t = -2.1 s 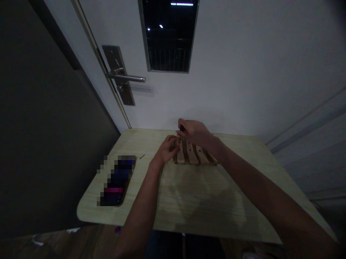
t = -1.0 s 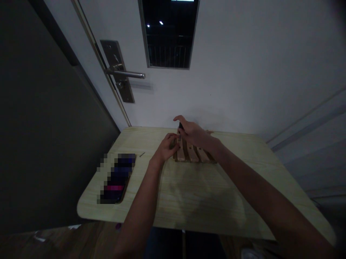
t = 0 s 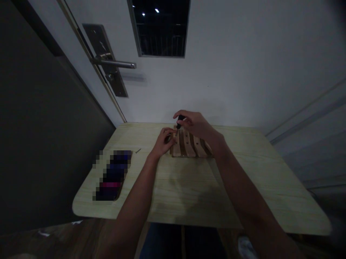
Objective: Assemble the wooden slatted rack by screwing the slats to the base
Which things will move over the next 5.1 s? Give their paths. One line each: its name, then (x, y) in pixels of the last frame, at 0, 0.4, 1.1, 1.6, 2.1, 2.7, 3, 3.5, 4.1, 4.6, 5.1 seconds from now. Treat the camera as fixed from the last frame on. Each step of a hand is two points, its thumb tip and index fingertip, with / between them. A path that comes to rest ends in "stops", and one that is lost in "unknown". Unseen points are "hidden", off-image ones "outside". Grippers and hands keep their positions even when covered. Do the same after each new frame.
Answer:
right hand: (179, 122)/(174, 120) (180, 119)/(173, 112) (181, 117)/(175, 111) (177, 122)/(170, 116) (178, 119)/(176, 112) (177, 120)/(173, 116) (178, 118)/(172, 113) stops

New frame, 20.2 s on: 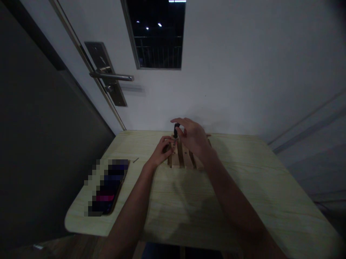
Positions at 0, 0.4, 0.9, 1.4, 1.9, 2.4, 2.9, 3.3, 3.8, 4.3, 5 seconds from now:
right hand: (178, 128)/(171, 123) (177, 128)/(172, 125) (177, 128)/(173, 125) (177, 128)/(175, 127) (175, 129)/(173, 130) (175, 131)/(174, 128) (177, 129)/(174, 126) (172, 130)/(178, 128) (180, 129)/(171, 124) (174, 130)/(178, 129) (177, 129)/(178, 127)

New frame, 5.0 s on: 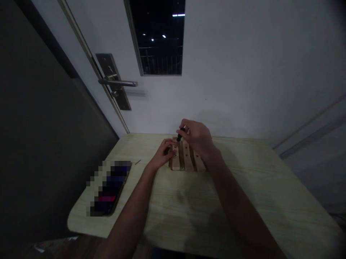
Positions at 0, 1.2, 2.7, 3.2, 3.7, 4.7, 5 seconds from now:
right hand: (178, 131)/(179, 130) (177, 130)/(172, 130) (176, 132)/(180, 133) (179, 131)/(173, 129) (175, 131)/(177, 132) (177, 132)/(173, 133) (177, 132)/(172, 129)

